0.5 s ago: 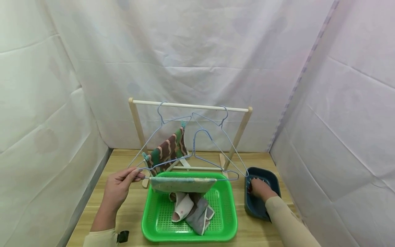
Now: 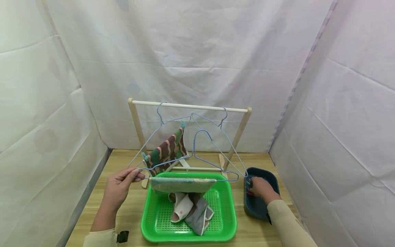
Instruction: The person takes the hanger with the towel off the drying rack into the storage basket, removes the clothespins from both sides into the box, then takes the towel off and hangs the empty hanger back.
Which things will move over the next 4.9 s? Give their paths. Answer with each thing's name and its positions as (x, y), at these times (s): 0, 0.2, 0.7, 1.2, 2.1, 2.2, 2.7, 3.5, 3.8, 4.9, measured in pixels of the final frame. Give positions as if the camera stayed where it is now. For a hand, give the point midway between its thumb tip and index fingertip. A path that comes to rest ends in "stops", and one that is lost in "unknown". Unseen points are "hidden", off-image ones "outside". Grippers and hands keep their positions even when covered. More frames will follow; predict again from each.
right hand: (251, 190) (251, 189) (253, 188) (237, 188) (205, 182) (199, 182) (187, 181) (184, 183) (184, 181) (186, 176)

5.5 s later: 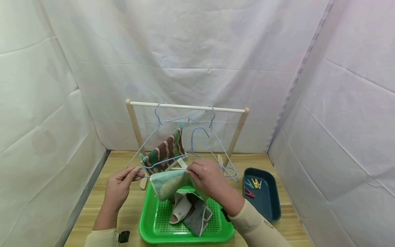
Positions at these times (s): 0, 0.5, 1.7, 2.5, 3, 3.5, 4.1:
pale green and yellow towel: (176, 182) (181, 181) (187, 183) (194, 178) (198, 182) (198, 194) (201, 205)
right hand: (185, 174) (187, 171) (193, 164) (201, 156) (202, 157) (202, 173) (205, 185)

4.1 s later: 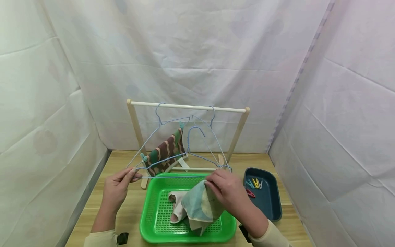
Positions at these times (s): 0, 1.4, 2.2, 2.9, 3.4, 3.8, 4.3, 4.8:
blue wire hanger: hidden (184, 156) (169, 144) (171, 127) (178, 123) (173, 122) (177, 124) (183, 126)
right hand: (205, 185) (210, 206) (210, 205) (207, 201) stops

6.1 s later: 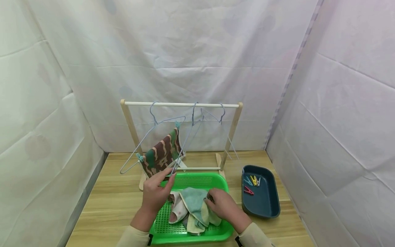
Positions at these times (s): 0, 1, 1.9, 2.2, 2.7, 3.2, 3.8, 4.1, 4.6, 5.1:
blue wire hanger: (156, 126) (156, 126) (156, 126) (156, 126) (156, 126) (156, 126) (155, 124) (153, 124) (150, 126) (139, 130)
camouflage towel: (162, 152) (162, 152) (162, 152) (162, 152) (162, 152) (162, 152) (161, 154) (162, 154) (157, 160) (153, 163)
teal clothespin: (177, 125) (177, 125) (177, 125) (177, 125) (177, 125) (177, 125) (177, 125) (180, 125) (181, 130) (180, 134)
teal clothespin: (140, 158) (140, 158) (140, 158) (140, 158) (140, 158) (140, 158) (140, 158) (138, 159) (130, 162) (118, 168)
left hand: (173, 173) (173, 181) (151, 184) (132, 177) (130, 158) (130, 159) (128, 159) (124, 159) (113, 162) (97, 168)

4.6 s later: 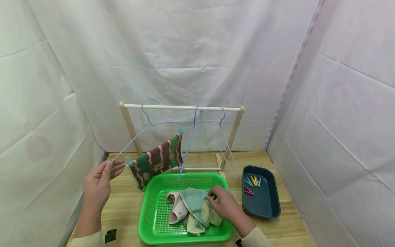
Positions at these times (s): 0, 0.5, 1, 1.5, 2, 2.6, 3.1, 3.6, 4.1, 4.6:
blue wire hanger: (150, 127) (139, 130) (134, 133) (141, 142) (150, 153) (155, 161) (159, 166) (161, 168) (164, 169) (165, 170)
camouflage towel: (157, 161) (153, 164) (154, 169) (159, 180) (165, 187) (166, 192) stops
teal clothespin: (181, 130) (180, 135) (181, 139) (189, 151) (195, 162) (199, 175) (200, 180) (202, 182) stops
teal clothespin: (130, 163) (118, 169) (112, 172) (115, 177) (124, 184) (129, 191) (134, 195) stops
left hand: (113, 163) (97, 169) (91, 172) (95, 176) (106, 183) (112, 190) (117, 194) (118, 192) (120, 193) (120, 196)
right hand: (207, 200) (206, 200) (206, 200) (205, 199) (207, 197) (209, 196) (208, 197) (204, 189) (202, 187) (201, 188)

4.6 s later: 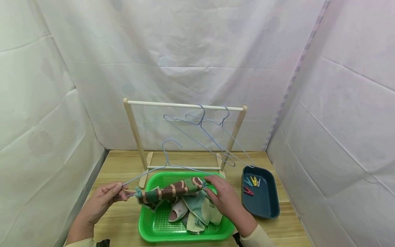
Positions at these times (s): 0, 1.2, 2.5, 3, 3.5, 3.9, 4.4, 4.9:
teal clothespin: (204, 184) (206, 186) (210, 185) (216, 184) (221, 184) (228, 188) (237, 186) (248, 183)
left hand: (122, 193) (124, 192) (127, 188) stops
right hand: (203, 187) (204, 189) (208, 187) (214, 186) (219, 188) (225, 190) (233, 187) (247, 184)

